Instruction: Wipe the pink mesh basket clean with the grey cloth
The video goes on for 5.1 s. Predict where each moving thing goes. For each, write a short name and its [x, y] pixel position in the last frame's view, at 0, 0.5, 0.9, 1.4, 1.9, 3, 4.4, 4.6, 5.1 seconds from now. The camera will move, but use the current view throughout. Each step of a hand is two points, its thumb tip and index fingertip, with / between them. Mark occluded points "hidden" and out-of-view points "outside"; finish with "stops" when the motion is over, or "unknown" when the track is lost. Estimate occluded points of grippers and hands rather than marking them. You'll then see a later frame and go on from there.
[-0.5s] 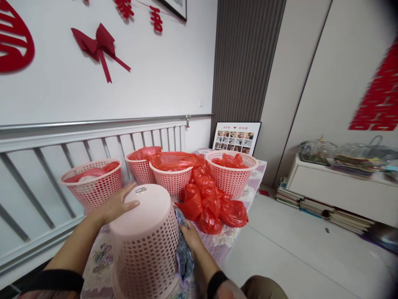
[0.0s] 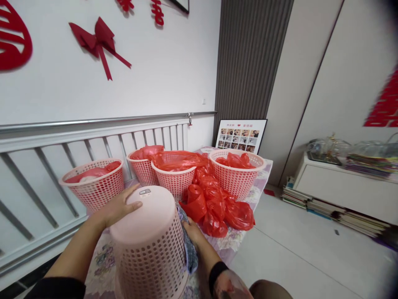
empty pink mesh basket: [149, 242] [147, 245] [144, 246] [146, 247] [147, 248] [148, 249] [132, 250] stops
grey cloth: [188, 241] [181, 259] [173, 245] [176, 257] [182, 267] [181, 272] [152, 235] [165, 264] [155, 243]
left hand: [142, 202]/[139, 183] [142, 203]/[139, 185] [142, 202]/[139, 185] [141, 202]/[140, 186] [142, 201]/[139, 186] [136, 194]/[128, 179] [130, 242]/[137, 221] stops
right hand: [181, 219]/[178, 218] [182, 249]/[185, 236] [173, 242]/[176, 223] [177, 250]/[181, 233] [182, 265]/[185, 250] [185, 294]/[179, 273] [149, 257]/[148, 231] [165, 271]/[167, 249] [155, 237]/[160, 216]

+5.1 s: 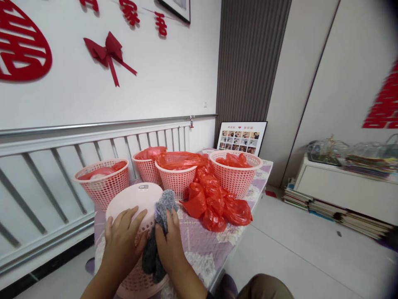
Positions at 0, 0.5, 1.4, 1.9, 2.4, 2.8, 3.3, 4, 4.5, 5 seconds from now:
grey cloth: [159, 233] [173, 257] [173, 243] [165, 216] [176, 240] [173, 257] [161, 237] [161, 239] [171, 238] [170, 226]
left hand: [140, 230]/[145, 212] [140, 230]/[146, 211] [139, 229]/[145, 212] [139, 229]/[146, 212] [140, 229]/[145, 212] [140, 229]/[145, 212] [139, 228]/[145, 211] [141, 227]/[147, 210] [151, 216]/[154, 201] [155, 217]/[157, 201]
right hand: [159, 227]/[163, 209] [175, 244]/[174, 233] [175, 228]/[172, 219] [165, 207]/[164, 195] [173, 220]/[170, 218] [172, 249]/[175, 238] [162, 235]/[165, 219] [156, 252]/[161, 233] [171, 241]/[176, 226] [170, 220]/[172, 207]

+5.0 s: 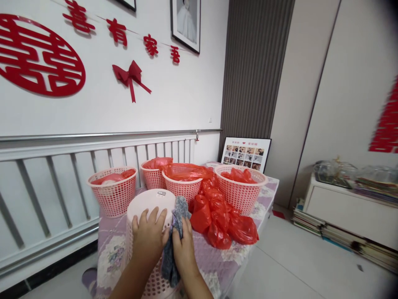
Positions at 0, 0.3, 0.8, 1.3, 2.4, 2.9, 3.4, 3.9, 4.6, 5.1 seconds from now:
grey cloth: [175, 237] [180, 256] [176, 224] [184, 259] [175, 257] [178, 268] [170, 251] [180, 280] [164, 249] [174, 271]
left hand: [163, 225]/[165, 210] [163, 225]/[165, 210] [163, 225]/[166, 211] [163, 225]/[165, 211] [163, 225]/[165, 210] [163, 225]/[165, 210] [163, 223]/[165, 210] [159, 227]/[162, 214] [155, 220]/[160, 210] [156, 222]/[160, 210]
right hand: [175, 230]/[178, 217] [182, 244]/[183, 234] [176, 215]/[178, 204] [184, 238]/[181, 232] [176, 248]/[180, 238] [179, 258]/[181, 248] [164, 260]/[168, 242] [185, 278]/[183, 262] [162, 255]/[166, 234] [176, 257]/[176, 244]

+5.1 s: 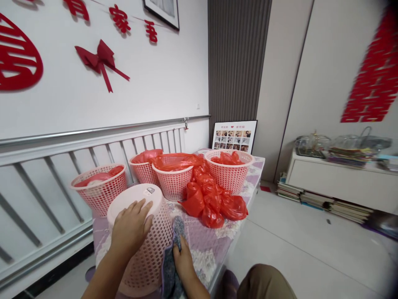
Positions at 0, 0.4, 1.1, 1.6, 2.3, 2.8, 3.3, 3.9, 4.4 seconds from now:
empty pink mesh basket: [142, 238] [139, 236] [141, 237] [141, 237] [142, 235] [141, 233] [140, 232] [144, 230] [147, 231]
grey cloth: [172, 255] [161, 227] [170, 257] [162, 264] [162, 266] [159, 271] [161, 227] [170, 233] [179, 251]
right hand: [173, 243]/[173, 230] [163, 218]/[163, 205] [173, 247]/[174, 234] [162, 268]/[164, 250] [165, 286]/[157, 262] [166, 288]/[157, 277] [161, 233]/[160, 214] [169, 228]/[170, 215] [180, 237]/[181, 229]

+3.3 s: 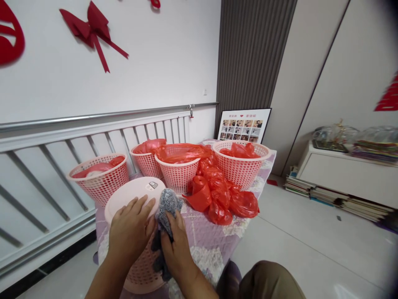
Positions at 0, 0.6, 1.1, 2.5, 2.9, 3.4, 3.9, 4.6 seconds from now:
empty pink mesh basket: [142, 233] [146, 232] [150, 233] [148, 230] [146, 231] [147, 232] [147, 234] [144, 238]
grey cloth: [165, 227] [175, 233] [184, 249] [180, 245] [170, 223] [184, 248] [165, 233] [175, 235]
left hand: [151, 215]/[154, 200] [153, 218]/[157, 203] [151, 220]/[157, 205] [145, 183]/[140, 177] [146, 184]/[142, 178] [147, 185]/[145, 178] [147, 186]/[144, 178] [150, 191]/[148, 180]
right hand: [165, 233]/[165, 212] [174, 227]/[175, 212] [186, 234]/[186, 225] [181, 229]/[181, 220] [171, 220]/[171, 205] [186, 231]/[183, 222] [164, 245]/[165, 223] [173, 233]/[174, 216]

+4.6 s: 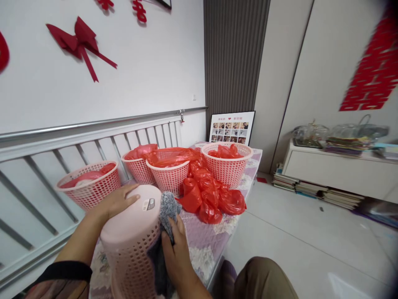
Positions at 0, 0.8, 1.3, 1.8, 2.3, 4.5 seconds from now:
grey cloth: [165, 235] [180, 248] [157, 229] [174, 249] [169, 227] [165, 268]
right hand: [163, 233]/[165, 217] [182, 241]/[181, 231] [158, 229]/[158, 214] [173, 246]/[172, 236] [167, 211]/[164, 202] [173, 277]/[165, 261]

